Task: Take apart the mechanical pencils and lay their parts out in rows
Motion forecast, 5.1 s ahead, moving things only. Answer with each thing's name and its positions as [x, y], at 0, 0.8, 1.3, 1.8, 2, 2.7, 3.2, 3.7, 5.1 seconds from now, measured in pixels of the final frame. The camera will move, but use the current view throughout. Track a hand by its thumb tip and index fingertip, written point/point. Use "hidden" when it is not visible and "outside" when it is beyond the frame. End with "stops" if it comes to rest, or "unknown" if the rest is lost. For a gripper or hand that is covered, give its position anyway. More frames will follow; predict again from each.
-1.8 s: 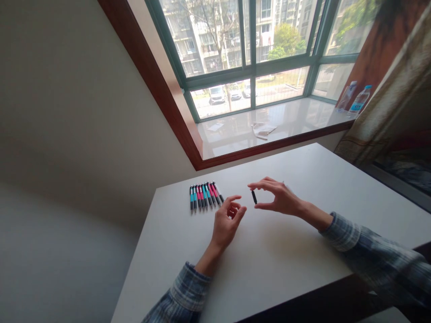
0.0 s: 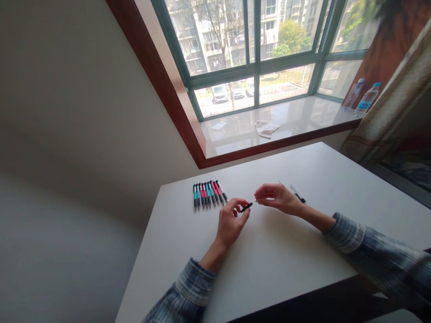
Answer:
left hand: [249, 210]/[249, 207] [250, 211]/[251, 208] [250, 211]/[251, 208] [250, 211]/[251, 208] [250, 211]/[251, 209] [251, 211]/[251, 209] [252, 210]/[250, 209] [252, 211]/[251, 213] [246, 215]/[245, 215]
right hand: [259, 204]/[256, 198] [258, 206]/[256, 202] [257, 207]/[255, 203] [256, 207]/[254, 205] [256, 206]/[257, 206] [256, 207]/[258, 208] [256, 206]/[258, 209] [257, 208]/[261, 215] [276, 180]/[276, 182]

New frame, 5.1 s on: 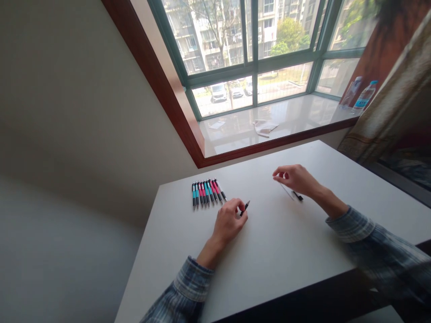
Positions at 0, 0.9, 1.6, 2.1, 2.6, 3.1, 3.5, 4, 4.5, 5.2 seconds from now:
white pen barrel with black clip: [296, 194] [273, 192] [252, 210] [251, 211] [252, 212] [253, 215] [250, 213] [249, 213] [242, 206] [243, 205]
small white plastic insert: hidden hidden hidden [291, 190] [270, 184] [251, 179] [234, 173] [242, 178] [252, 184] [249, 194]
left hand: [244, 213]/[243, 213] [250, 209]/[250, 207] [253, 213]/[255, 208] [252, 213]/[254, 208] [253, 214]/[255, 209] [255, 216]/[258, 211] [252, 216]/[255, 211] [250, 215]/[253, 211] [245, 207]/[246, 203] [246, 206]/[247, 202]
right hand: [275, 179]/[275, 180] [271, 182]/[269, 182] [275, 184]/[275, 183] [295, 190]/[291, 190] [290, 184]/[291, 186] [278, 175]/[275, 175] [238, 174]/[234, 174] [247, 182]/[245, 184] [253, 188]/[253, 185] [251, 195]/[250, 191]

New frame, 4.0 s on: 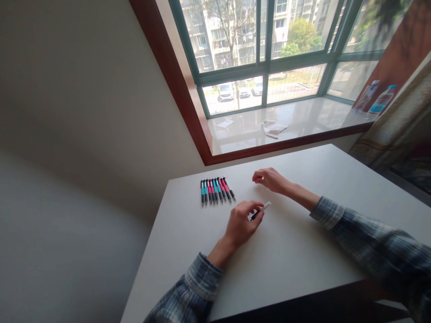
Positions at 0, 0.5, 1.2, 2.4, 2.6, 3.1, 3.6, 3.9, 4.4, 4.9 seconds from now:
white pen barrel with black clip: [261, 211] [254, 203] [255, 202] [259, 216] [260, 217] [258, 215] [260, 208] [262, 207] [261, 208] hidden
thin pen refill: [296, 189] [296, 189] [296, 189] [296, 189] [296, 189] [296, 189] [296, 189] [296, 189] [289, 186] [269, 186]
small white plastic insert: [252, 175] [264, 182] [261, 191] hidden hidden hidden hidden hidden hidden hidden
left hand: [261, 213]/[265, 208] [256, 205]/[257, 200] [257, 204]/[257, 200] [261, 217]/[269, 210] [262, 218]/[270, 212] [261, 216]/[267, 210] [262, 209]/[263, 204] [263, 210]/[265, 205] [264, 212]/[266, 205] [254, 205]/[258, 204]
right hand: [257, 180]/[255, 182] [266, 186]/[265, 183] [263, 193]/[262, 189] [300, 192]/[300, 190] [303, 194]/[300, 193] [301, 187]/[302, 188] [297, 180]/[291, 180] [297, 180]/[296, 183] [291, 188]/[290, 190] [264, 186]/[269, 191]

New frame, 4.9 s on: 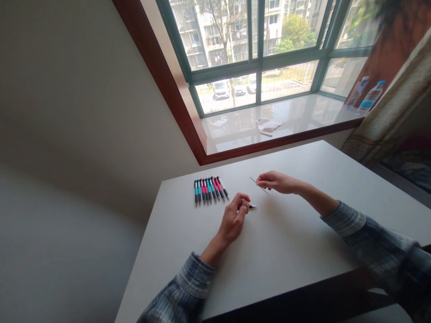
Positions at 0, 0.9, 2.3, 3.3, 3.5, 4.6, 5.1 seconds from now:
left hand: [246, 205]/[250, 204] [252, 202]/[251, 210] [256, 205]/[254, 213] [260, 208]/[252, 210] [259, 206]/[252, 211] [253, 200]/[256, 203] [252, 198]/[253, 207]
right hand: [256, 186]/[261, 190] [261, 174]/[258, 173] [259, 178]/[257, 176] [255, 189]/[254, 190] [254, 192]/[254, 191] stops

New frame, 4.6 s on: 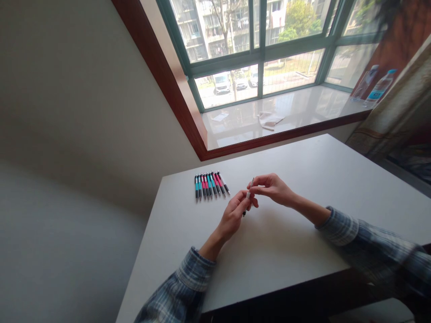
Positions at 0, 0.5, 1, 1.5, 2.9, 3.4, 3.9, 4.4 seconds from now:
black pen grip section: hidden hidden hidden hidden [251, 178] [255, 178] [253, 182] [249, 192]
silver cone tip: [255, 203] [255, 203] [255, 203] [255, 203] [257, 178] [262, 171] [260, 176] [255, 185]
thin pen refill: [251, 188] [251, 187] [251, 189] [251, 189] [231, 185] [243, 189] [243, 192] hidden
left hand: [251, 197]/[254, 200] [249, 195]/[252, 204] [250, 196]/[251, 205] [249, 195]/[250, 205] [233, 190]/[234, 203] [241, 194]/[236, 209] [243, 195]/[237, 210] [247, 198]/[240, 210]
right hand: [252, 192]/[253, 195] [251, 189]/[252, 192] [251, 191]/[254, 193] [251, 193]/[251, 194] [257, 180]/[256, 178] [262, 177]/[258, 170] [260, 181]/[255, 176] [254, 191]/[249, 186]

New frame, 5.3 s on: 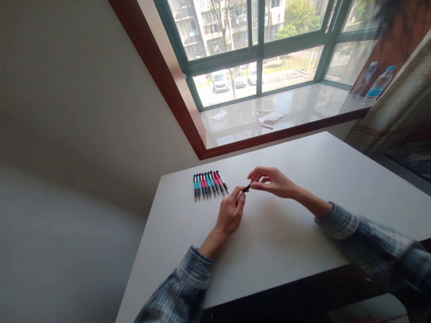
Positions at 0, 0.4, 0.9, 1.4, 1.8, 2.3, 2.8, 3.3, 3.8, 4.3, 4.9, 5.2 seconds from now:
left hand: [245, 194]/[249, 193] [245, 195]/[249, 194] [244, 195]/[248, 193] [246, 196]/[248, 192] [244, 194]/[248, 194] [245, 195]/[246, 194] [244, 195]/[247, 194] [246, 196]/[244, 203] stops
right hand: [251, 186]/[250, 182] [252, 184]/[254, 186] [252, 183]/[249, 181] [250, 187]/[252, 188] [251, 189]/[250, 186] [251, 187]/[258, 190] [252, 189]/[254, 188] [252, 191]/[254, 191] [252, 190]/[257, 193] [252, 190]/[258, 196] [254, 195]/[253, 193] [253, 195]/[256, 196]

